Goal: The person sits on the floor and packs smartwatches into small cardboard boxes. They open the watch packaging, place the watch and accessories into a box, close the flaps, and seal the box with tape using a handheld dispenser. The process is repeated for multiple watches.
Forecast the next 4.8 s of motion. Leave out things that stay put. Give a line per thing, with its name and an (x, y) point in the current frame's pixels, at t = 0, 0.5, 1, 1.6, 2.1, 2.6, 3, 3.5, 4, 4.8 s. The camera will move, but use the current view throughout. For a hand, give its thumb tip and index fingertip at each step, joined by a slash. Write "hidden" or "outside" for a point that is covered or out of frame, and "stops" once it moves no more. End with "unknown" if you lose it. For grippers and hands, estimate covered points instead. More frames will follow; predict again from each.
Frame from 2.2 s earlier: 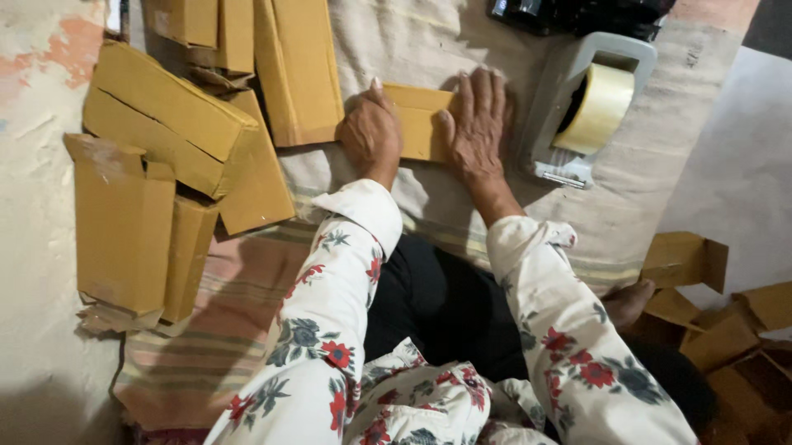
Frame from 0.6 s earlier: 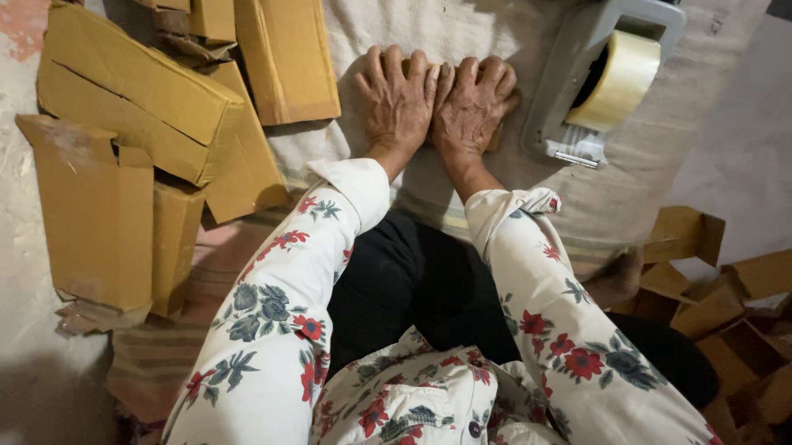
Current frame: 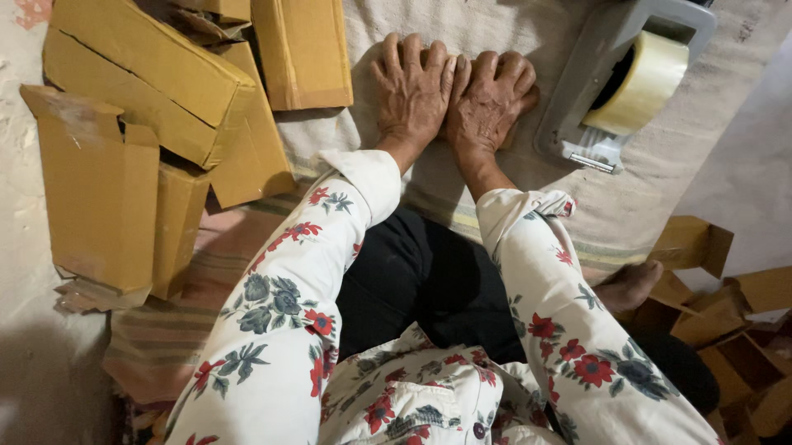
small sealed cardboard box: (452, 105) (456, 104) (455, 100) (455, 106) (468, 109) (469, 114) (463, 122) (459, 127) (470, 105) (478, 43)
left hand: (453, 64)/(436, 53) (454, 63)/(438, 48) (455, 59)/(437, 50) (454, 61)/(436, 50) (467, 78)/(450, 66) (470, 82)/(449, 68) (447, 161)/(458, 73) (424, 157)/(453, 78) (441, 77)/(446, 70) (436, 109)/outside
right hand: (463, 62)/(484, 64) (464, 60)/(484, 64) (464, 58)/(484, 62) (464, 60)/(483, 61) (472, 78)/(491, 86) (477, 83)/(494, 89) (441, 142)/(491, 79) (450, 166)/(482, 80) (448, 80)/(463, 70) (436, 98)/outside

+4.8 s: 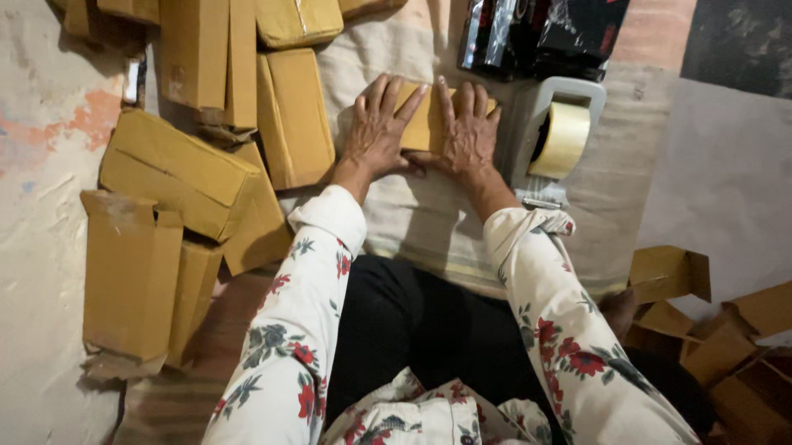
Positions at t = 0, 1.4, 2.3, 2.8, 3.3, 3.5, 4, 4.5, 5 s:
small sealed cardboard box: (428, 120) (420, 148) (425, 149) (443, 179) (713, 168) (700, 204) stops
cardboard box with taped flaps: (194, 51) (194, 51) (194, 51) (194, 51) (194, 51) (194, 51) (194, 51) (190, 9) (365, 81)
left hand: (411, 172)/(421, 91) (411, 151)/(373, 101) (358, 141)/(364, 163) (391, 169)/(384, 166) (369, 158)/(372, 164) (351, 157)/(346, 156) (277, 138)/(269, 134) (234, 59)/(140, 16) (396, 158)/(331, 121)
right hand: (410, 164)/(444, 82) (411, 192)/(467, 116) (485, 162)/(488, 158) (512, 196)/(508, 206) (679, 215)/(651, 204) (577, 211)/(563, 213) (426, 289)/(428, 279) (431, 295)/(433, 278) (428, 298)/(432, 281)

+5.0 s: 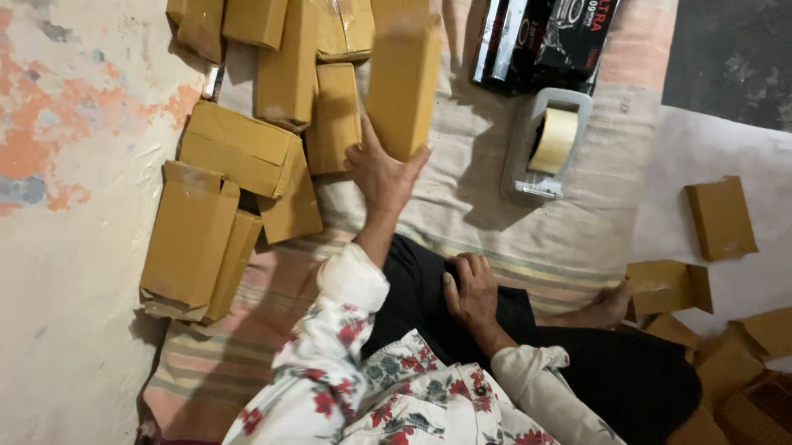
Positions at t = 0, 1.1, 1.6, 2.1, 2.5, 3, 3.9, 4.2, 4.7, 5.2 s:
cardboard box with taped flaps: (402, 80) (409, 125) stops
black watch box lid: (577, 30) (577, 30) outside (428, 138) (447, 153) (458, 161) (450, 158) (418, 144) (409, 133) (382, 141)
white watch box tray: hidden hidden (560, 6) (453, 159) (459, 167) (468, 161) (481, 166) (510, 159) (520, 145) (443, 167)
flat white accessory packet: hidden hidden hidden hidden hidden hidden hidden (438, 132) (470, 133) (505, 133)
left hand: (424, 147)/(372, 118) (462, 155)/(452, 146) (466, 141)/(461, 139) (449, 154)/(439, 163) (452, 170)/(437, 183) (463, 170)/(446, 183) (445, 167)/(433, 152) (431, 154)/(416, 146) (407, 137)/(391, 131) (436, 141)/(445, 135)
right hand: (446, 274)/(450, 260) (511, 94)/(538, 72) (560, 52)/(606, 18) (479, 203)/(474, 194) (453, 203)/(465, 189) (463, 200)/(472, 183) (479, 207)/(494, 187) (503, 193)/(520, 176) (526, 186)/(536, 177) (474, 181)/(460, 175)

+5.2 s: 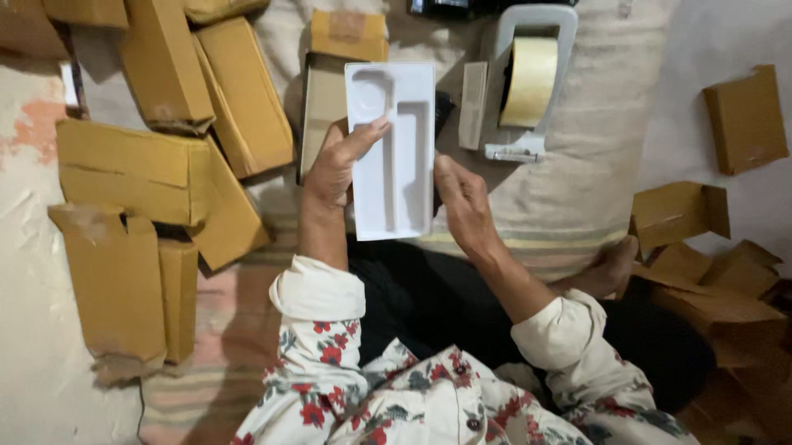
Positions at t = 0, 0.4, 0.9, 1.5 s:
white watch box tray: (391, 151) (379, 131) (359, 132) (369, 130)
black smartwatch: (443, 111) (443, 111) (423, 123) (442, 147)
left hand: (373, 121)/(386, 106) (363, 113)/(376, 100) (341, 104)/(353, 94) (351, 103)/(362, 94)
right hand: (433, 163)/(416, 153) (434, 105)/(439, 90) (424, 114)/(435, 97) (446, 122)/(446, 117)

